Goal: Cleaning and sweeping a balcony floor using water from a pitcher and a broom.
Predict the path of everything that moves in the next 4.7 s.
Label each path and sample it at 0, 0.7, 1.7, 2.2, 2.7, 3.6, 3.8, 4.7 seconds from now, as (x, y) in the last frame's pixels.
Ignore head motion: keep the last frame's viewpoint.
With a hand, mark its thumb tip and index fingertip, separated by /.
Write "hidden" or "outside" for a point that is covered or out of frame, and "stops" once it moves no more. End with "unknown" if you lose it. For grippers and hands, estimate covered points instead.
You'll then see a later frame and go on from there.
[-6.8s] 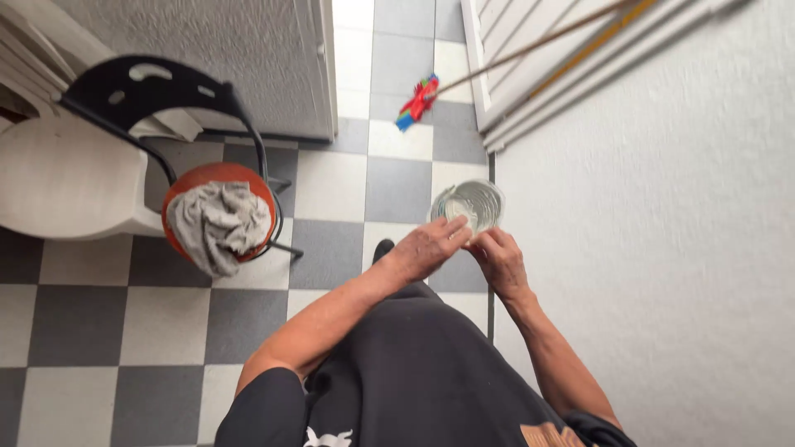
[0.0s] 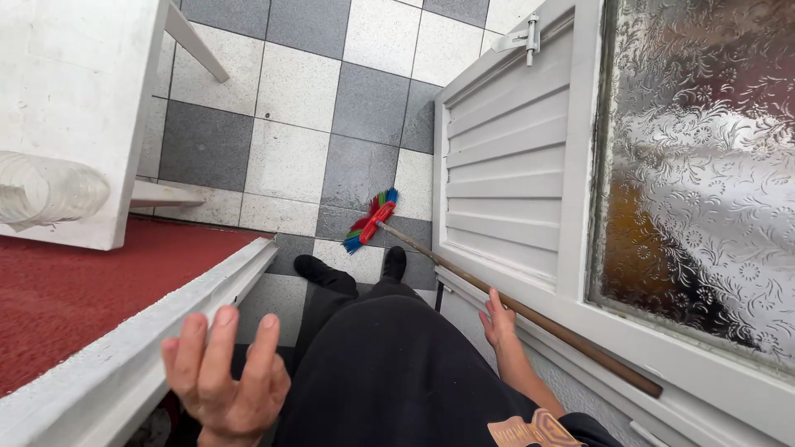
broom with red head and wooden handle: (478, 283) (436, 250) (450, 233) (329, 190) (249, 154) (328, 62) (315, 21) outside
left hand: (268, 344)/(269, 316) (472, 259)/(456, 259) (475, 235)/(463, 239) (355, 207)/(359, 195) (302, 167)/(287, 149) (362, 83)/(365, 73) (358, 39)/(360, 35) outside
right hand: (489, 291)/(501, 299) (531, 311)/(523, 294) (498, 237)/(488, 238) (411, 215)/(406, 214) (296, 166)/(292, 165) (394, 69)/(388, 66) outside outside

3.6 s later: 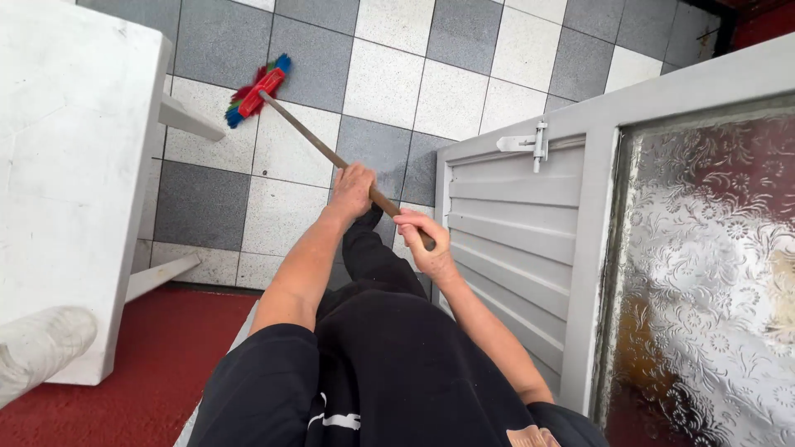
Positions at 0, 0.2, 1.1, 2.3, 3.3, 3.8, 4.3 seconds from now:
broom with red head and wooden handle: (333, 156) (320, 118) outside outside outside outside outside
left hand: (368, 193)/(372, 184) (365, 147)/(367, 144) outside outside outside outside outside
right hand: (403, 226)/(398, 220) (403, 159)/(396, 153) outside outside outside outside outside

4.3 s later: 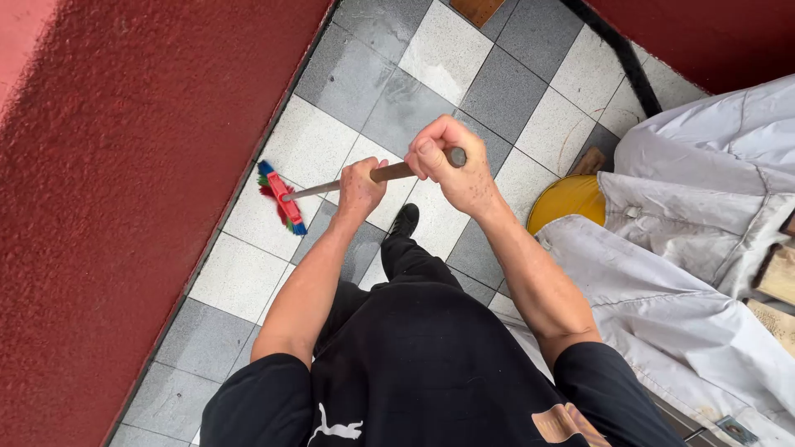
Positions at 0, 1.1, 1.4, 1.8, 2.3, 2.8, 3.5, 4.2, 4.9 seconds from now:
broom with red head and wooden handle: (345, 183) (409, 33) (409, 87) (425, 242) (411, 135) outside outside (399, 17) (399, 17)
bundle of wooden planks: (478, 9) (478, 9) (478, 9) (478, 9) (478, 9) (478, 9) (478, 9) outside outside
left hand: (387, 163)/(376, 178) (430, 1)/(437, 5) (431, 68)/(433, 71) (442, 240)/(441, 237) (433, 123)/(433, 121) outside outside outside outside
right hand: (418, 148)/(416, 155) outside (490, 41)/(474, 49) (517, 226)/(486, 223) (511, 109)/(496, 109) outside outside outside outside

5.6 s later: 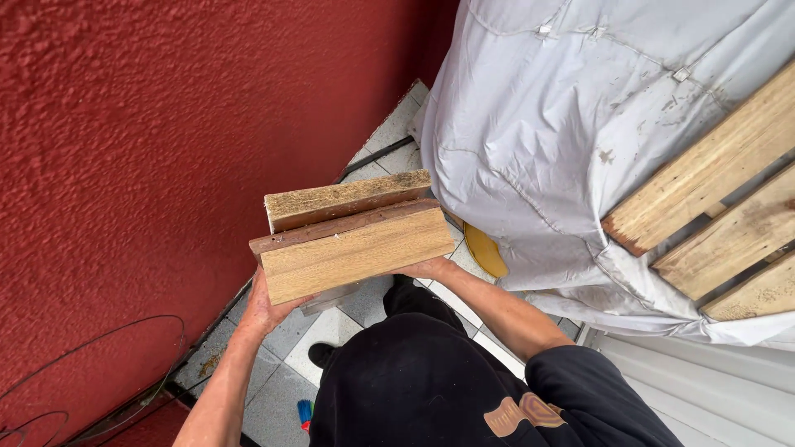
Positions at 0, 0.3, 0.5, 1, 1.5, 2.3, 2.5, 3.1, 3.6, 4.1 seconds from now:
bundle of wooden planks: (354, 248) (400, 157) (406, 131) (452, 86) outside outside outside (581, 18) outside (521, 22)
left hand: (319, 296)/(288, 250) (387, 206)/(372, 189) (399, 173)/(386, 155) (396, 120)/(412, 112) (474, 43)/(441, 19) (475, 26)/outside (475, 31)/outside (502, 62)/(513, 23) (491, 5)/outside (474, 30)/outside
right hand: (390, 255)/(378, 228) (442, 177)/(434, 137) (466, 118)/(455, 89) (494, 48)/(491, 29) (582, 7)/outside outside outside (601, 36)/(618, 37) (592, 21)/(576, 19) outside

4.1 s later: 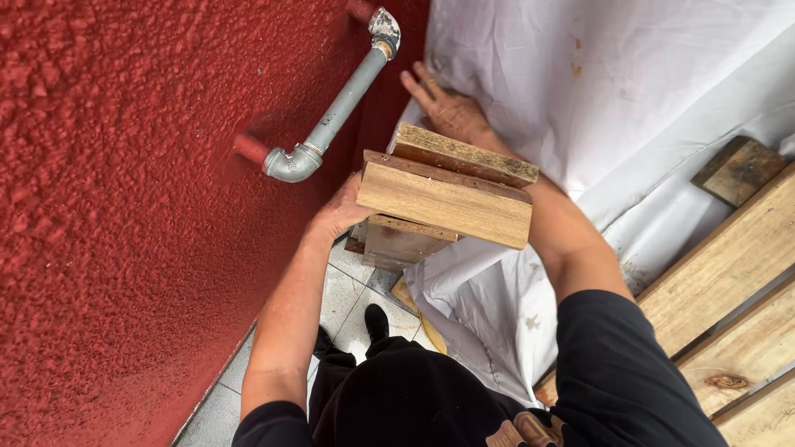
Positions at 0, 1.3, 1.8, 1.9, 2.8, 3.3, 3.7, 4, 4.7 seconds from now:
bundle of wooden planks: (429, 205) (366, 165) hidden hidden hidden hidden hidden hidden hidden
left hand: (381, 212)/(371, 172) (322, 244)/(322, 240) outside outside outside outside outside outside outside
right hand: (431, 112)/(405, 73) (392, 190)/(372, 167) (360, 235)/(350, 223) (363, 293)/(351, 284) outside outside outside outside outside

